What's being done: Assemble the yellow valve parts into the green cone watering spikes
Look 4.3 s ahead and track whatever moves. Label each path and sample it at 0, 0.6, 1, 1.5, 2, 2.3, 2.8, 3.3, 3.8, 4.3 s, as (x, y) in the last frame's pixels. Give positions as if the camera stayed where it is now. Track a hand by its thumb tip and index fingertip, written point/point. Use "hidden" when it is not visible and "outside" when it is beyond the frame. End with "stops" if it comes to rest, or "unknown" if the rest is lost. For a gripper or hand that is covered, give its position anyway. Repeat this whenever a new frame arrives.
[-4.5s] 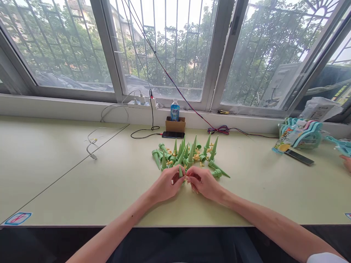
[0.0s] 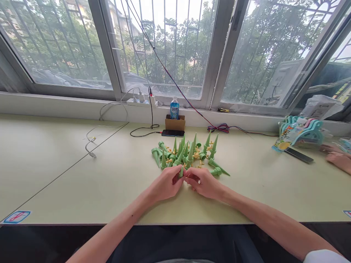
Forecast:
green cone watering spike: (181, 172) (181, 173) (181, 173) (181, 174) (181, 175) (181, 174) (177, 167) (186, 159) (185, 168) (184, 164)
small yellow valve: (185, 177) (185, 177) (185, 177) (185, 177) (185, 176) (185, 175) (184, 170) (192, 165) stops
left hand: (183, 178)/(182, 181) (183, 178)/(183, 181) (183, 178)/(183, 181) (184, 179)/(183, 182) (184, 178)/(183, 183) (184, 177)/(183, 182) (180, 170)/(181, 172) (189, 162)/(189, 165) (188, 169)/(189, 170) (185, 167)/(187, 165)
right hand: (186, 180)/(187, 183) (188, 180)/(187, 183) (189, 180)/(187, 184) (189, 181)/(189, 186) (188, 178)/(189, 186) (187, 176)/(192, 185) (186, 174)/(184, 174) (195, 165)/(190, 168) (191, 166)/(198, 176) (190, 166)/(191, 168)

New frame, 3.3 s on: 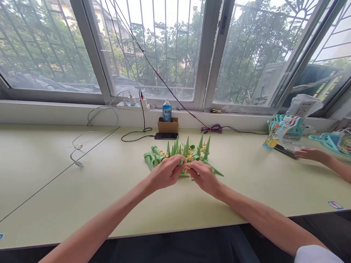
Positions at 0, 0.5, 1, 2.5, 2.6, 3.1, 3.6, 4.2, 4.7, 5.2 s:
green cone watering spike: (180, 163) (180, 172) (178, 168) (181, 174) (182, 174) (183, 173) (183, 174) (183, 175) (182, 173) (182, 172)
left hand: (183, 166)/(184, 169) (183, 173)/(184, 173) (180, 171)/(182, 169) (180, 177)/(187, 173) (180, 177)/(188, 172) (185, 177)/(190, 171) (185, 176)/(188, 176) (185, 175)/(187, 177) (185, 175)/(186, 176) (186, 175)/(187, 173)
right hand: (189, 168)/(185, 171) (186, 169)/(193, 179) (185, 169)/(186, 171) (187, 169)/(191, 177) stops

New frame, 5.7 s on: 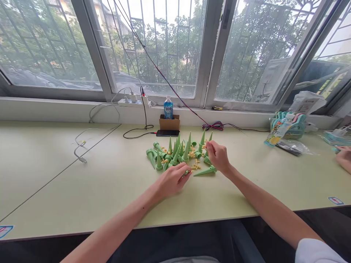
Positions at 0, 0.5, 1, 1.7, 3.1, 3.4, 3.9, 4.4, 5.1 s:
left hand: (190, 173)/(191, 175) (190, 174)/(189, 179) (189, 172)/(188, 173) (188, 170)/(187, 168) stops
right hand: (208, 143)/(209, 153) (200, 152)/(204, 159) (204, 154)/(201, 153) (202, 158)/(201, 153) (201, 158)/(199, 157) (201, 156)/(197, 158) (202, 159)/(199, 160) (202, 160)/(199, 160) (203, 160)/(197, 157)

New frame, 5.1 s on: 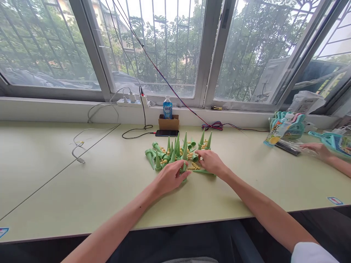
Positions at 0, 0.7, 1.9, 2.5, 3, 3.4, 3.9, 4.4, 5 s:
green cone watering spike: (184, 167) (184, 168) (179, 163) stops
small yellow valve: (200, 158) (198, 154) (190, 157) (189, 158) (186, 163) (186, 164) (186, 166) stops
left hand: (188, 172)/(188, 168) (189, 175)/(188, 168) (184, 166)/(183, 167) (185, 166)/(183, 167) (185, 166)/(183, 166) (184, 165)/(183, 166) stops
right hand: (203, 161)/(197, 157) (202, 159)/(197, 158) (193, 160)/(191, 163) (192, 160)/(191, 165) (189, 164)/(188, 169) (187, 165)/(186, 168) (186, 166)/(187, 172) (185, 169)/(192, 175) (184, 170)/(192, 177)

